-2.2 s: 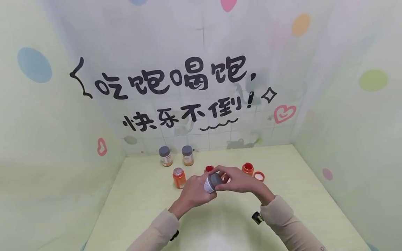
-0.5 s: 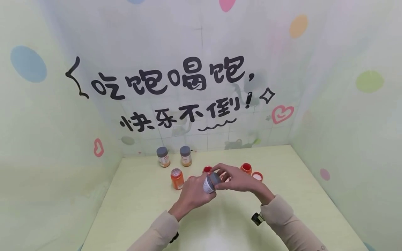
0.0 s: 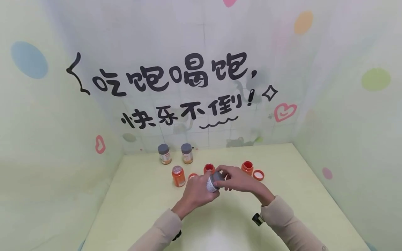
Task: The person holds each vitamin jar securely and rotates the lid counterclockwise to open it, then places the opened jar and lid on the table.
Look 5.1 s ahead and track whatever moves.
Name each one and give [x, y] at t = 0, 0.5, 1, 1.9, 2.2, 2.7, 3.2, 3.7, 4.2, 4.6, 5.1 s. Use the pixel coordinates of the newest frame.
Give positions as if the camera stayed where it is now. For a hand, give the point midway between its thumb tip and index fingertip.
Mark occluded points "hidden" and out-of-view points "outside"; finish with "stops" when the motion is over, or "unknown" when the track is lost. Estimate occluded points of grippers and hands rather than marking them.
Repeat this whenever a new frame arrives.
vitamin jar with white label: [211, 185] [212, 185] [213, 185] [205, 182] [187, 187] [175, 197] [174, 198] stops
gray jar lid: [217, 180] [219, 181] [220, 181] [230, 180] [225, 184] [209, 190] [201, 192] [196, 196] [195, 200] stops
left hand: [210, 184] [212, 184] [213, 183] [206, 180] [188, 182] [174, 192] [175, 195] [166, 200] [151, 183] [152, 171] [159, 154]
right hand: [208, 180] [211, 178] [211, 182] [220, 182] [216, 184] [199, 189] [191, 191] [187, 196] [187, 200] [189, 201] [198, 197]

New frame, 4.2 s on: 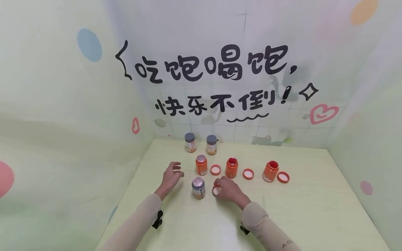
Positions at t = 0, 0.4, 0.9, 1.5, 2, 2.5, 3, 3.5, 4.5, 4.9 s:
vitamin jar with white label: [191, 146] [191, 146] [191, 146] [191, 148] [185, 161] [180, 165] [191, 163] [219, 176] [235, 185] [234, 185]
gray jar lid: [190, 137] [190, 137] [190, 137] [190, 139] [184, 152] [180, 156] [196, 157] [224, 172] [240, 182] [241, 181]
left hand: [176, 168] [178, 158] [185, 143] [188, 141] [181, 152] [177, 156] [194, 161] [217, 177] [233, 185] [233, 184]
right hand: [208, 189] [211, 190] [220, 189] [226, 185] [222, 185] [220, 186] [214, 177] [219, 170] [232, 176] [231, 179]

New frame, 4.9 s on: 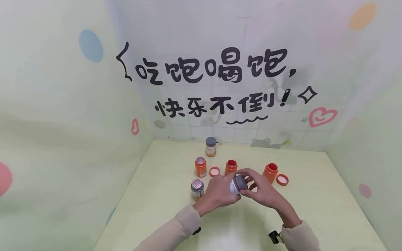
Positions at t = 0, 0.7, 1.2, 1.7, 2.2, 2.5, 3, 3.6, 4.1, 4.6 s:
vitamin jar with white label: [234, 186] [239, 190] [240, 191] [238, 189] [236, 192] [236, 192] [236, 192] [236, 192] [236, 192] hidden
gray jar lid: [241, 183] [245, 187] [247, 187] [256, 180] [251, 190] [249, 194] [249, 195] [249, 195] hidden hidden
vitamin jar with white label: [211, 150] [211, 150] [211, 150] [211, 150] [211, 150] [212, 150] [203, 142] [237, 179] [245, 189] [244, 185]
gray jar lid: [211, 141] [211, 141] [211, 141] [211, 141] [211, 141] [213, 141] [202, 134] [245, 173] [254, 184] [252, 181]
left hand: [233, 186] [237, 191] [241, 191] [237, 189] [222, 160] [208, 142] [200, 132] [239, 173] [247, 194] [247, 186]
right hand: [231, 181] [236, 186] [237, 188] [245, 180] [241, 188] [242, 191] [250, 181] [234, 169] [242, 181] [239, 179]

